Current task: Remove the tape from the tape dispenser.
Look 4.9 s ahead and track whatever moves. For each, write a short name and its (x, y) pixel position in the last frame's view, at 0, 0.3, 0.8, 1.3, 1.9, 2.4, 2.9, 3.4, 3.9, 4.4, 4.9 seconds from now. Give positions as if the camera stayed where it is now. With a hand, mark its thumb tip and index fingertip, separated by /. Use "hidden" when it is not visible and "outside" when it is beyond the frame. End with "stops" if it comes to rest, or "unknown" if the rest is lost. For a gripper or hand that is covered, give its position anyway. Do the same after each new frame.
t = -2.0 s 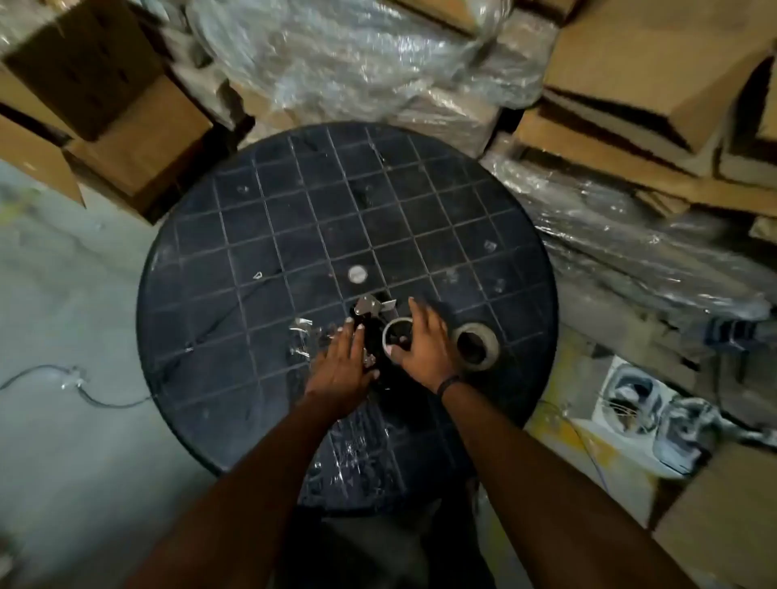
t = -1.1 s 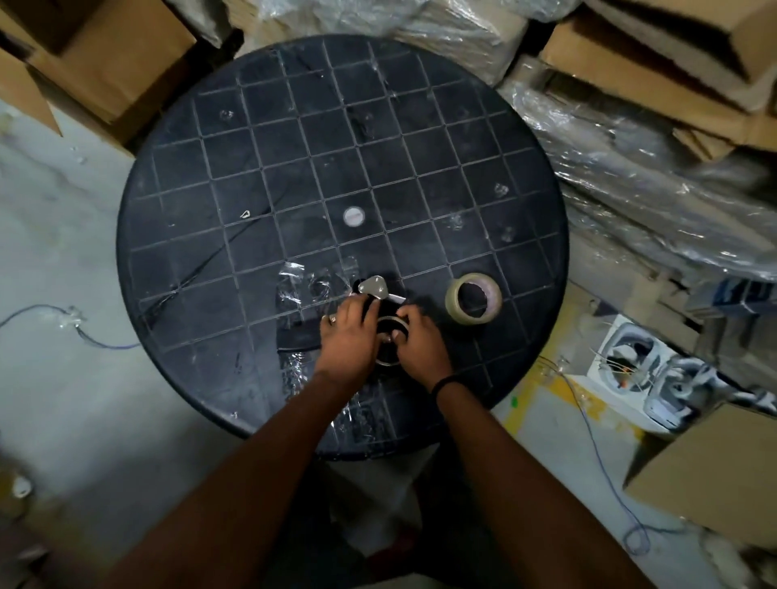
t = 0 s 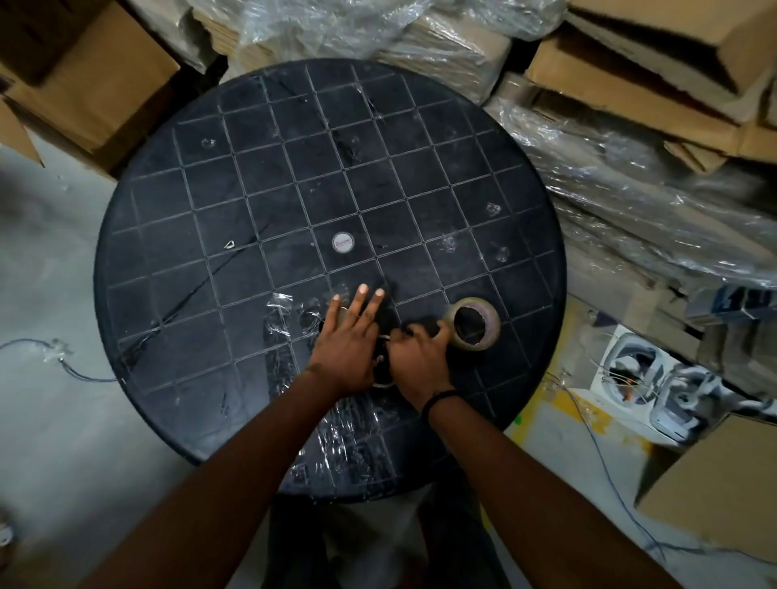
black handheld tape dispenser: (368, 358) (360, 357) (342, 369) (348, 368) (332, 369) (341, 372) (343, 373) (343, 377) (359, 378) (360, 384) (349, 370)
empty cardboard tape core: (386, 362) (381, 357) (368, 360) hidden hidden (361, 354) (358, 359) (365, 361) (366, 367) (367, 372) (395, 312)
left hand: (381, 357)/(369, 335) (375, 349)/(369, 319) (370, 356)/(371, 321) (372, 355)/(366, 331) (354, 348)/(342, 331) (351, 346)/(347, 317) (356, 345)/(342, 313) (362, 350)/(351, 303) (342, 336)/(336, 329) (367, 356)/(368, 324) (381, 390)/(324, 333)
right hand: (391, 358)/(396, 357) (387, 347)/(389, 344) (373, 357)/(372, 335) (373, 349)/(377, 350) (350, 342)/(353, 340) (355, 345)/(356, 338) (359, 331)/(363, 327) (362, 343)/(362, 328) (372, 328)/(378, 331) (384, 355)/(391, 360) (415, 310)/(418, 314)

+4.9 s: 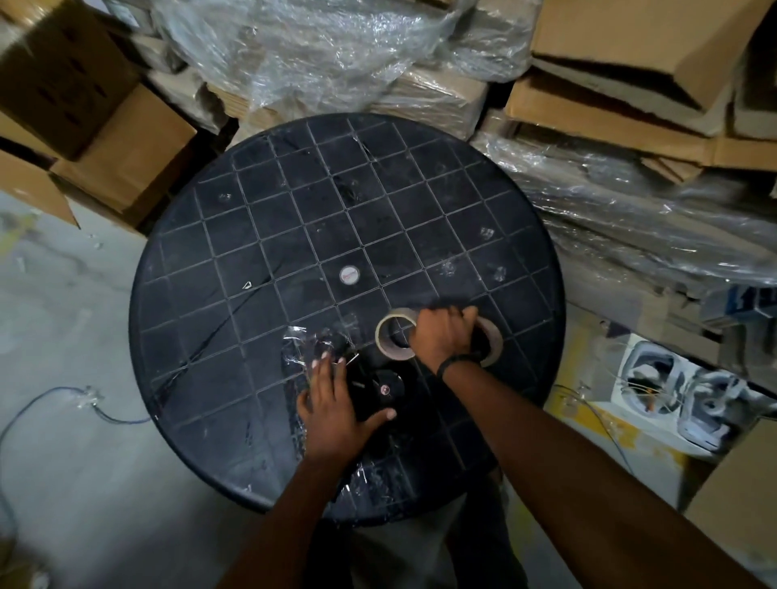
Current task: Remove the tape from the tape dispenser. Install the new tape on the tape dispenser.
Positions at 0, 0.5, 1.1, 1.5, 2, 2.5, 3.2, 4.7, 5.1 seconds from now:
black handheld tape dispenser: (362, 392) (352, 400) (328, 367) (344, 345) (327, 377) (330, 378) (331, 376) hidden (353, 411)
empty cardboard tape core: (398, 334) (401, 336) (401, 336) (401, 336) (403, 330) (416, 317) (412, 325) stops
full roll of clear tape: (478, 342) (478, 342) (478, 342) (478, 342) (478, 342) (478, 342) (478, 342) (401, 317) (378, 317)
left hand: (393, 409)/(337, 359) (362, 439)/(318, 390) (338, 413)/(354, 392) (371, 392)/(349, 364) (351, 423)/(309, 399) (348, 413)/(300, 386) (361, 446)/(370, 436) (363, 352)/(375, 337) (363, 345)/(392, 333)
right hand: (420, 331)/(424, 335) (427, 357)/(428, 325) (391, 377)/(391, 361) (389, 348)/(380, 339) (392, 343)/(414, 323) (443, 331)/(423, 333) (414, 354)/(418, 351) (407, 360)/(435, 326) (369, 397)/(417, 330)

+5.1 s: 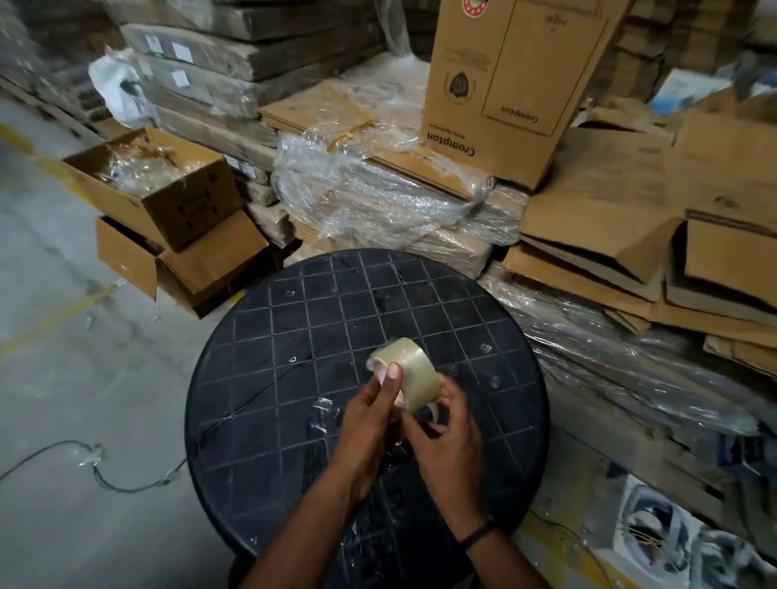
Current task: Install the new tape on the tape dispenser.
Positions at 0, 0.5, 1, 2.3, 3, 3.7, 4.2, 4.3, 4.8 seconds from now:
black handheld tape dispenser: (391, 449) (391, 449) (391, 449) (391, 449) (391, 449) (361, 450) stops
full roll of clear tape: (404, 374) (389, 367) (401, 343) (434, 414) (408, 468) (394, 456) (400, 455) (387, 477) (376, 475)
left hand: (401, 373)/(415, 376) (394, 418)/(392, 322) (364, 359)/(364, 331) (408, 402)/(399, 367) (392, 472)/(382, 461) (331, 504)/(344, 448) (350, 444)/(339, 442) (353, 443)/(343, 448) (339, 441)/(331, 437)
right hand: (397, 414)/(430, 375) (415, 373)/(423, 341) (408, 378)/(433, 329) (439, 393)/(428, 385) (408, 477)/(425, 450) (404, 443)/(404, 432) (405, 436)/(396, 429) (391, 456)/(378, 450) (375, 455)/(365, 427)

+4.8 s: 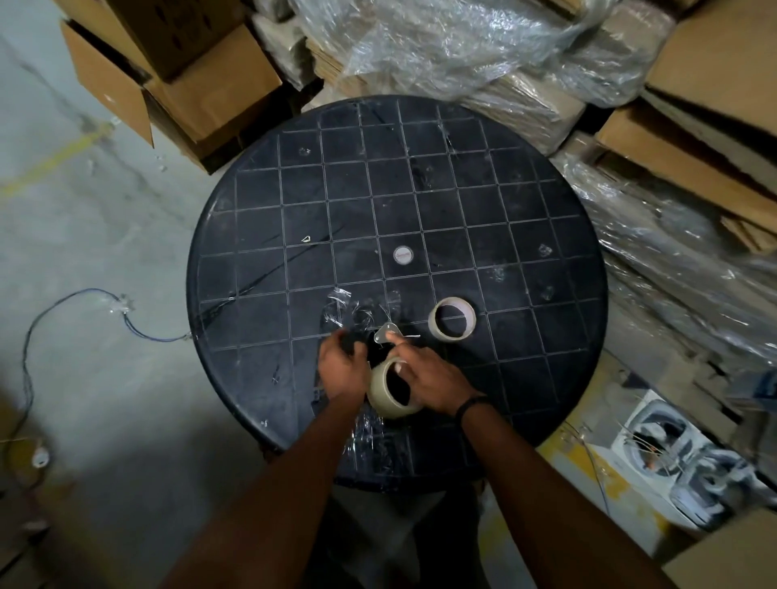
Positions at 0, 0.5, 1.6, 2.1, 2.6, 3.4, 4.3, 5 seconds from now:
full roll of clear tape: (396, 387) (432, 365) (436, 364) (440, 368) (429, 363) (434, 378) (437, 363) (430, 375)
left hand: (357, 343)/(347, 336) (386, 365)/(391, 371) (416, 349)/(403, 364) (417, 366)/(411, 373) (404, 369)/(404, 365) (361, 367)/(360, 366) (342, 360)/(345, 366) (325, 364)/(330, 370)
right hand: (397, 366)/(388, 333) (450, 347)/(443, 335) (451, 361)/(447, 329) (455, 367)/(452, 335) (415, 393)/(438, 327) (464, 400)/(414, 365) (452, 391)/(427, 341) (426, 405)/(434, 336)

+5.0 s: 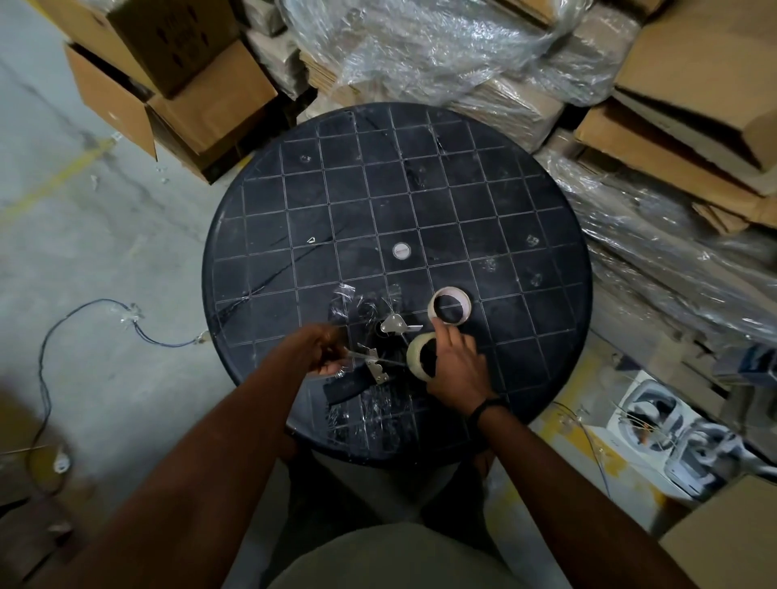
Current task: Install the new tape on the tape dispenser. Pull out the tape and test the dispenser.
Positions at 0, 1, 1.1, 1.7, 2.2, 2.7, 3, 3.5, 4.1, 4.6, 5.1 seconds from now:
black handheld tape dispenser: (382, 357) (382, 357) (382, 357) (382, 357) (382, 357) (382, 357) (382, 357) (382, 357) (382, 357) (401, 347) (447, 356)
full roll of clear tape: (431, 357) (422, 366) (422, 364) (421, 365) (421, 365) (418, 365) (421, 359) (421, 362) (421, 362) (434, 356) (470, 354)
left hand: (336, 352)/(340, 357) (355, 319)/(352, 318) (357, 315)/(353, 314) (356, 322)/(352, 319) (359, 322)/(353, 322) (365, 313)/(364, 313) (371, 313)/(369, 311) (378, 317)/(376, 314) (371, 298)/(372, 299) (398, 314)/(382, 299) (429, 303)/(437, 288)
right hand: (429, 383)/(434, 321) (431, 391)/(411, 341) (428, 395)/(412, 340) (405, 386)/(420, 339) (407, 386)/(416, 337) (394, 377)/(415, 324) (359, 343)/(393, 308) (362, 333)/(390, 309) (374, 371)/(377, 374) (374, 353)/(367, 363) (457, 368)/(441, 377)

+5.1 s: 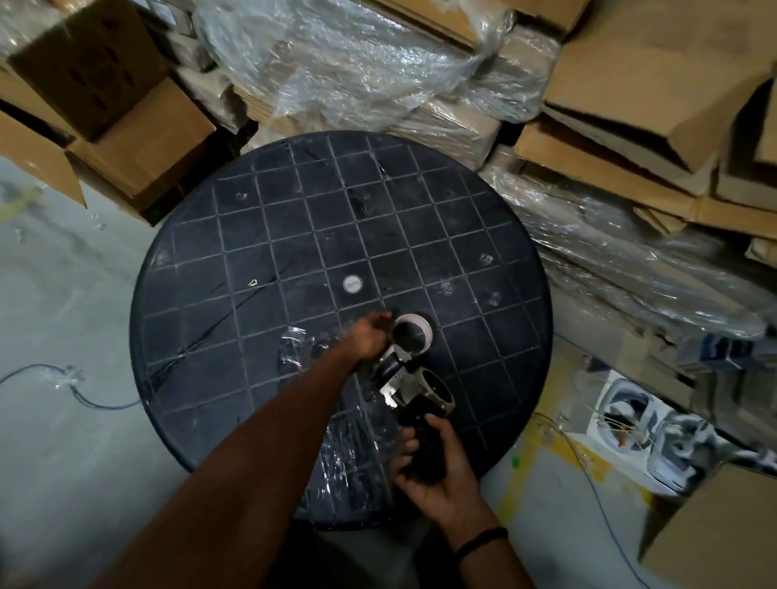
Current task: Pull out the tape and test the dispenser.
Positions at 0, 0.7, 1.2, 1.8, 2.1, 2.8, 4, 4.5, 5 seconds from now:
black handheld tape dispenser: (409, 395) (427, 304) (390, 317) (385, 325) (383, 332) (382, 336) (388, 357) (394, 368) (395, 387)
full roll of clear tape: (429, 395) (460, 299) (420, 289) (409, 294) (390, 303) (384, 309) (384, 323) (390, 334) (391, 356)
left hand: (384, 338)/(391, 321) (349, 388)/(366, 375) (357, 400)/(355, 352) (364, 361)/(350, 333) (363, 368)/(354, 326) (360, 369)/(359, 330) (370, 380)/(356, 325) (368, 390)/(367, 336) (365, 407)/(364, 337)
right hand: (414, 417)/(398, 426) (401, 324)/(401, 332) (374, 355)/(377, 358) (379, 362)/(387, 365) (377, 371)/(391, 369) (381, 371)/(392, 379) (386, 393)/(396, 400) (391, 402)/(404, 409) (397, 427)/(409, 434)

